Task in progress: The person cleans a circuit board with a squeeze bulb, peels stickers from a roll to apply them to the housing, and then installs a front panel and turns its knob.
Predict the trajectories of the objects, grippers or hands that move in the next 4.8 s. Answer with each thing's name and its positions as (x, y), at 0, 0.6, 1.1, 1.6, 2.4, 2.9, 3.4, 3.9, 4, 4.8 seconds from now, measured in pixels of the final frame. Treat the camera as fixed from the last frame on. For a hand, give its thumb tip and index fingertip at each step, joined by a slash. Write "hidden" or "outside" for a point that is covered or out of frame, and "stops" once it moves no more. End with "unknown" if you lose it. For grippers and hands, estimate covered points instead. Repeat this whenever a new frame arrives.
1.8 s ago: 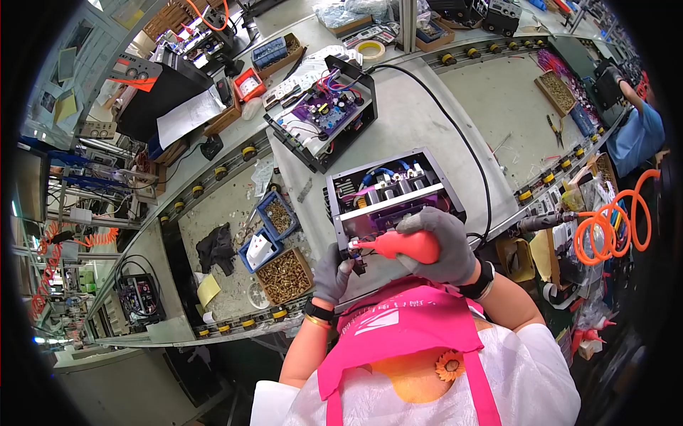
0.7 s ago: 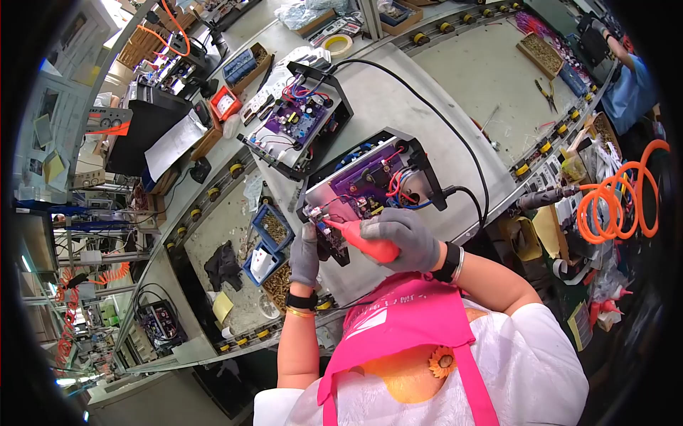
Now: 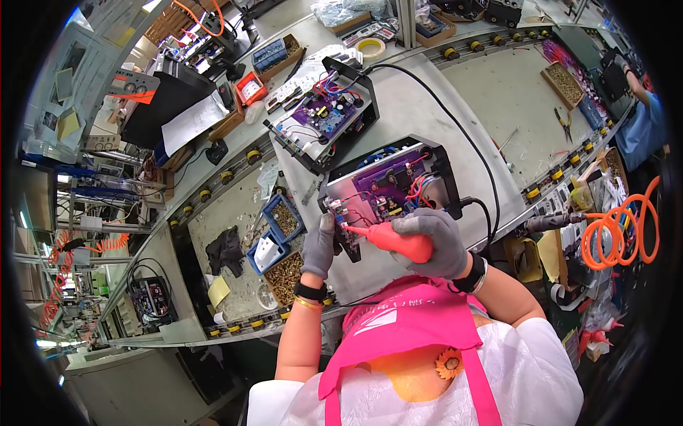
red squeeze bottle: (395, 241) (432, 258) (382, 242) (457, 243) (563, 327) (571, 322) stops
open black housing with purple circuit board: (391, 194) (374, 176) (366, 169) (367, 174) (374, 176) stops
white sticker sheet with red triangles: (266, 251) (266, 251) hidden hidden hidden (259, 256) (265, 258) (275, 261) (313, 284) (380, 318)
left hand: (326, 215)/(344, 218) (312, 187)/(336, 203) (300, 171)/(318, 180) (304, 178)/(322, 177) (259, 261)/(269, 260) (254, 267)/(256, 271) (269, 244)/(264, 246) (287, 255)/(280, 242) (312, 268)/(308, 253) (394, 295)/(383, 277)
right hand: (396, 251)/(402, 229) (437, 272)/(445, 253) (389, 253)/(378, 244) (449, 254)/(462, 227) (576, 311)/(588, 310) (537, 291)/(541, 285) (450, 298)/(450, 295) (416, 288)/(412, 277) (398, 293)/(394, 279) (401, 295)/(401, 282)

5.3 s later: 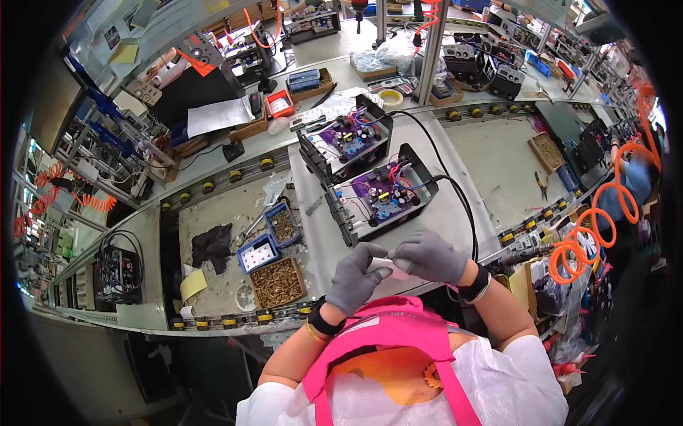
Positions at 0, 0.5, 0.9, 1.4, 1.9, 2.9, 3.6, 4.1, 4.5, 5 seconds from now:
white sticker sheet with red triangles: (385, 267) (379, 246) (378, 241) (378, 242) (369, 247) (388, 257) (368, 271) (368, 264) (344, 283) (297, 345)
left hand: (388, 273)/(382, 254) (379, 253)/(375, 236) (377, 248)/(376, 231) (377, 251)/(377, 231) (366, 255)/(366, 235) (387, 264)/(383, 247) (371, 275)/(365, 260) (371, 266)/(359, 245) (346, 286)/(328, 265) (283, 343)/(281, 338)
right hand: (399, 267)/(396, 257) (389, 247)/(386, 237) (390, 240)/(386, 231) (388, 239)/(387, 234) (382, 170)/(383, 169) (403, 256)/(403, 248) (401, 223)/(404, 221) (384, 259)/(375, 248) (358, 274)/(355, 271) (311, 302)/(315, 300)

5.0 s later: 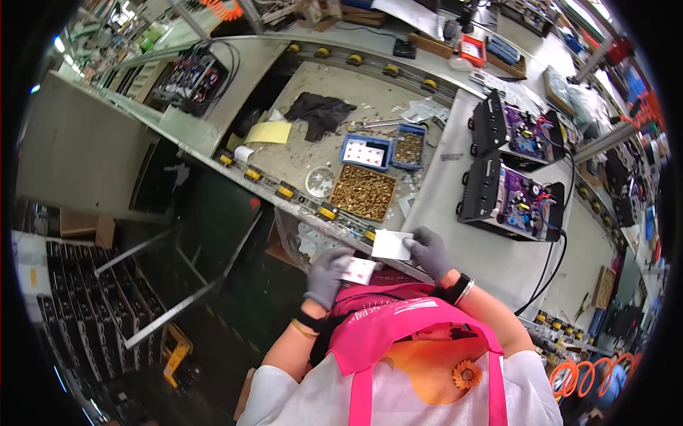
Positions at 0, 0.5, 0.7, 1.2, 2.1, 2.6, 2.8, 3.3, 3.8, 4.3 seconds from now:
white sticker sheet with red triangles: (357, 271) (299, 272) (324, 260) (446, 241) (479, 267) (478, 260) (483, 262) (481, 244) (366, 196) (366, 199)
left hand: (347, 260)/(346, 252) (301, 281)/(291, 267) (328, 271)/(319, 252) (431, 250)/(424, 225) (472, 265)/(472, 262) (472, 259)/(471, 254) (475, 265)/(474, 259) (471, 238)/(469, 235) (359, 195)/(354, 179) (418, 206)/(413, 181)
right hand: (405, 241)/(406, 241) (338, 254)/(330, 242) (347, 263)/(336, 241) (459, 250)/(453, 244) (494, 278)/(496, 272) (503, 280)/(515, 262) (499, 272)/(511, 251) (502, 262)/(512, 244) (561, 145)/(562, 128) (535, 116)/(537, 107)

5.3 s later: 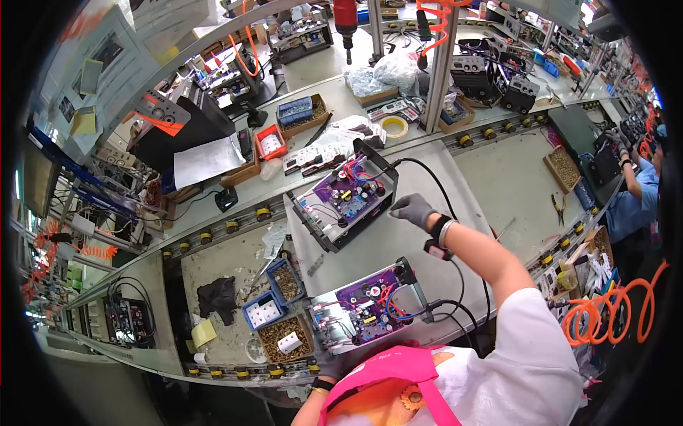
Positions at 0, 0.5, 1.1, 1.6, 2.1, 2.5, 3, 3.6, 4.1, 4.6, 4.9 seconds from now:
open black housing with purple circuit board: (369, 310) (369, 312) (369, 311) (349, 281) (341, 264) (349, 276) stops
open black housing with purple circuit board: (345, 195) (345, 195) (345, 195) (391, 234) (404, 236) stops
long silver label strip: hidden hidden hidden hidden hidden hidden (584, 335) (600, 378) outside (402, 416) (385, 416)
left hand: (350, 349)/(331, 335) (353, 356)/(336, 343) (347, 351)/(332, 340) (303, 278)/(303, 270) (298, 266)/(289, 250) (302, 318)/(292, 306) (354, 374)/(344, 364) (444, 377)/(450, 363) outside (348, 415)/(360, 390) (353, 414)/(350, 392)
right hand: (391, 214)/(394, 212) (378, 212)/(380, 210) (412, 174)/(414, 163) (439, 311)/(440, 310) (474, 368)/(481, 356) (569, 364)/(570, 362) (573, 348)/(573, 346) (604, 387)/(607, 383) outside (466, 408)/(443, 404) (438, 408)/(427, 403)

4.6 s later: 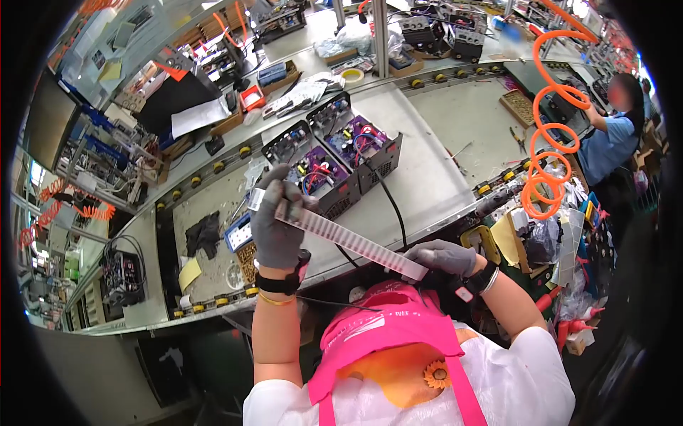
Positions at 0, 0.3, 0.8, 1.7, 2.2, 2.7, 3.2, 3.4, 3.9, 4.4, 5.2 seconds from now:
long silver label strip: (341, 236) (331, 256) (337, 260) (335, 241) (321, 250) (260, 395) (259, 386) (252, 374) (255, 307) (242, 226) (324, 207)
left hand: (276, 186)/(288, 166) (288, 218)/(287, 195) (355, 257)/(334, 231) (368, 243)/(340, 206) (333, 244)/(319, 230) (255, 385)/(249, 385) (258, 382)/(256, 377) (244, 368)/(246, 357) (272, 325)/(282, 312) (236, 218)/(269, 222) (263, 173)/(305, 177)
right hand: (422, 256)/(401, 266) (396, 271)/(384, 268) (372, 253)/(361, 233) (379, 255)/(374, 247) (358, 296)/(356, 292) (275, 343)/(268, 344) (277, 322)/(279, 321) (269, 322)/(267, 322) (253, 296)/(254, 295) (342, 273)/(335, 223) (415, 304)/(412, 288)

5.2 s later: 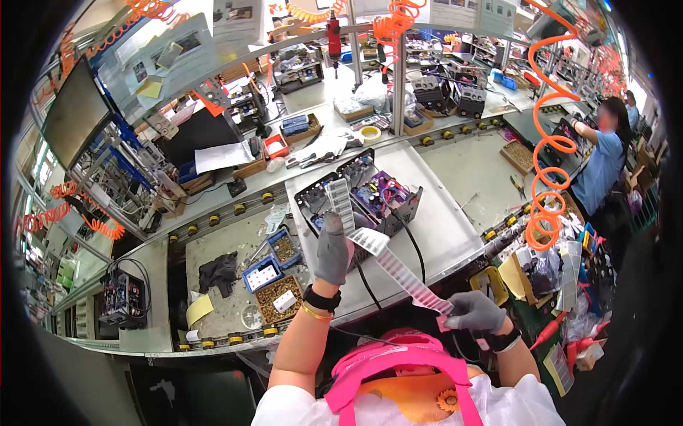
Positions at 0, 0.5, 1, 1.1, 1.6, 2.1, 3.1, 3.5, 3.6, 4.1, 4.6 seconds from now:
long silver label strip: (374, 245) (399, 264) (425, 277) (427, 281) (411, 254) (413, 265) (450, 295) (451, 294) (452, 295) (458, 293) (477, 273)
left hand: (329, 211)/(359, 219) (398, 250)/(414, 234) (422, 277)/(434, 267) (436, 285)/(443, 283) (365, 179)/(378, 164) (336, 182)/(335, 161) (456, 314)/(458, 285) (453, 299)/(457, 287) (455, 298)/(460, 286) (460, 289)/(458, 277) (489, 291)/(491, 269)
right hand: (447, 327)/(442, 315) (460, 267)/(462, 222) (446, 265)/(452, 220) (447, 262)/(453, 219) (452, 311)/(422, 306) (467, 330)/(460, 326) (474, 276)/(466, 275) (545, 301)/(551, 298) (549, 306)/(555, 304) (543, 308)/(545, 312) (574, 282)/(578, 273)

